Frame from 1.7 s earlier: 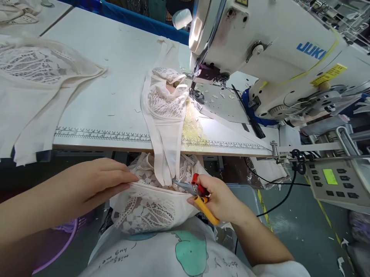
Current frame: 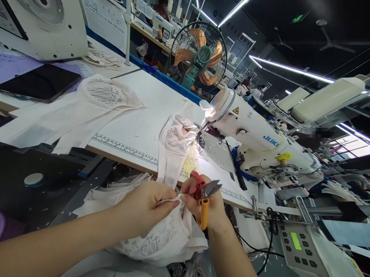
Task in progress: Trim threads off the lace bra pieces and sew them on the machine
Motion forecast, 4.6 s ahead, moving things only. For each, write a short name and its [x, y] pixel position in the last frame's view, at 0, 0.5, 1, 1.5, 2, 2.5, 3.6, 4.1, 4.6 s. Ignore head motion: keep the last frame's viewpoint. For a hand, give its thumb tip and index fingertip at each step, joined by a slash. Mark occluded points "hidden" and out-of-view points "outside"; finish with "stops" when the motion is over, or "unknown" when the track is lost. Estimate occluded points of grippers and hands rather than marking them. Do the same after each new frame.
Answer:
red and yellow handled scissors: [203, 195] [205, 195] [202, 196] [207, 183] [198, 216] [171, 267] [180, 207] [162, 228] [181, 234]
cream lace bra piece: [156, 235] [155, 232] [155, 228] [160, 221] [149, 220] outside [164, 195] [138, 211] [134, 224]
left hand: [179, 201]/[161, 213] [185, 202]/[178, 213] [184, 192]/[173, 204] [186, 187]/[167, 194] [180, 174]/[164, 183] [137, 215]/[131, 209] [163, 174]/[162, 177] [138, 203]/[112, 214] [113, 209]/[90, 232]
right hand: [180, 199]/[189, 196] [182, 196]/[191, 194] [184, 193]/[189, 195] [185, 184]/[194, 183] [177, 219]/[189, 205] [160, 273]/outside [171, 210]/[176, 206] [157, 233]/[169, 225] [162, 241]/[170, 236]

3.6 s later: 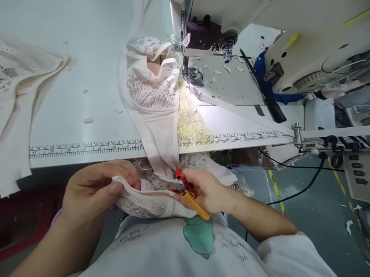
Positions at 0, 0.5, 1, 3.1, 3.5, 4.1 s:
red and yellow handled scissors: [186, 192] [171, 225] [198, 219] [198, 227] [202, 232] [249, 193]
cream lace bra piece: [150, 202] [126, 233] [137, 232] [147, 231] [151, 230] [186, 234]
left hand: [126, 184]/[130, 186] [104, 247]/[80, 268] [100, 236]/[92, 260] [96, 219]/[108, 220] [111, 214]/[116, 226] [191, 198]/[188, 202]
right hand: [175, 202]/[179, 195] [167, 231]/[177, 220] [177, 232]/[185, 223] [185, 227]/[190, 229] [191, 224]/[193, 229] [219, 205]/[220, 188]

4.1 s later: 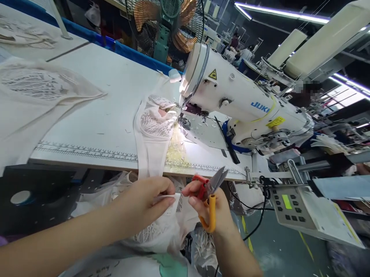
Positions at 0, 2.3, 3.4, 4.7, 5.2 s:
red and yellow handled scissors: [208, 194] [183, 208] [158, 243] [199, 228] [214, 265]
cream lace bra piece: [162, 225] [143, 221] [104, 226] [104, 227] outside
left hand: [171, 197]/[167, 203] [165, 191]/[152, 197] [96, 193]/[94, 191] unknown
right hand: [189, 201]/[192, 192] [178, 228]/[183, 219] [163, 234]/[165, 241] [182, 231]/[187, 227] [195, 261]/[198, 263]

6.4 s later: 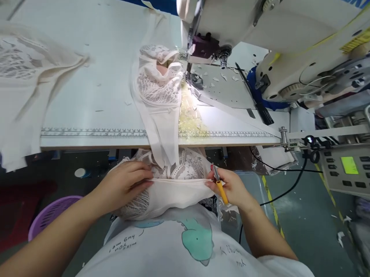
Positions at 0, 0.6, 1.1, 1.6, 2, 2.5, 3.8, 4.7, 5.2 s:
red and yellow handled scissors: [219, 183] [219, 173] [234, 174] [229, 171] [230, 181] [233, 179] [216, 182] [202, 182] [196, 196]
cream lace bra piece: [162, 195] [162, 192] [170, 196] [163, 189] [186, 190] [189, 187] [185, 186] [176, 190] [152, 205]
right hand: [205, 183]/[211, 185] [207, 174]/[211, 174] [222, 181]/[221, 176] [212, 174]/[217, 170] [213, 181]/[219, 175] [220, 189]/[224, 175] [207, 195]/[222, 186] [201, 187]/[211, 186] [182, 205]/[213, 202]

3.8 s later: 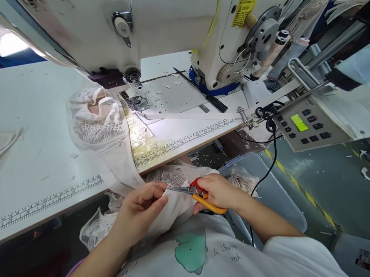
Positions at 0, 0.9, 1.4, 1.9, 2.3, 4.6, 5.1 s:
red and yellow handled scissors: [197, 194] [176, 204] [138, 243] [286, 173] [217, 190] hidden [97, 227]
cream lace bra piece: [162, 215] [157, 222] [110, 266] [143, 232] [138, 232] hidden hidden
cream lace bra piece: [101, 131] [101, 131] [101, 131] [101, 131] [102, 142] hidden [126, 255]
left hand: [167, 197]/[165, 208] [155, 204]/[160, 189] unknown
right hand: [189, 212]/[203, 195] [180, 208]/[186, 204] [130, 258]/[153, 244] [255, 168]/[260, 169] [205, 189]/[210, 188] unknown

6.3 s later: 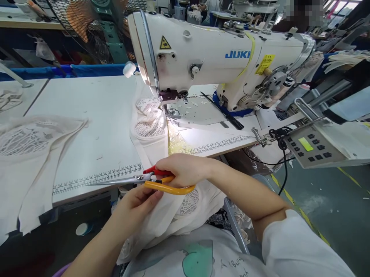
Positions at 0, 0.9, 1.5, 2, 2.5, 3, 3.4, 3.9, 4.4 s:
red and yellow handled scissors: [149, 180] [177, 209] [181, 209] [199, 201] [216, 177] [185, 212] [196, 218] [193, 187] [190, 194]
cream lace bra piece: [168, 212] [148, 223] [145, 227] [174, 233] [173, 219] [155, 235] [147, 242] [165, 233] [162, 236]
left hand: [165, 191]/[165, 190] [146, 198]/[149, 200] [146, 202]/[149, 208] [172, 218]/[178, 209] [150, 217]/[155, 223] [135, 226]/[143, 226] [127, 223]/[131, 206] [162, 204]/[163, 180] [166, 203]/[158, 223]
right hand: [163, 188]/[168, 179] [173, 232]/[189, 220] [171, 225]/[188, 215] [184, 214]/[188, 208] [209, 184]/[207, 177] [188, 219]/[191, 214] [190, 225]/[199, 222] [175, 202]/[181, 196] [170, 202]/[178, 197]

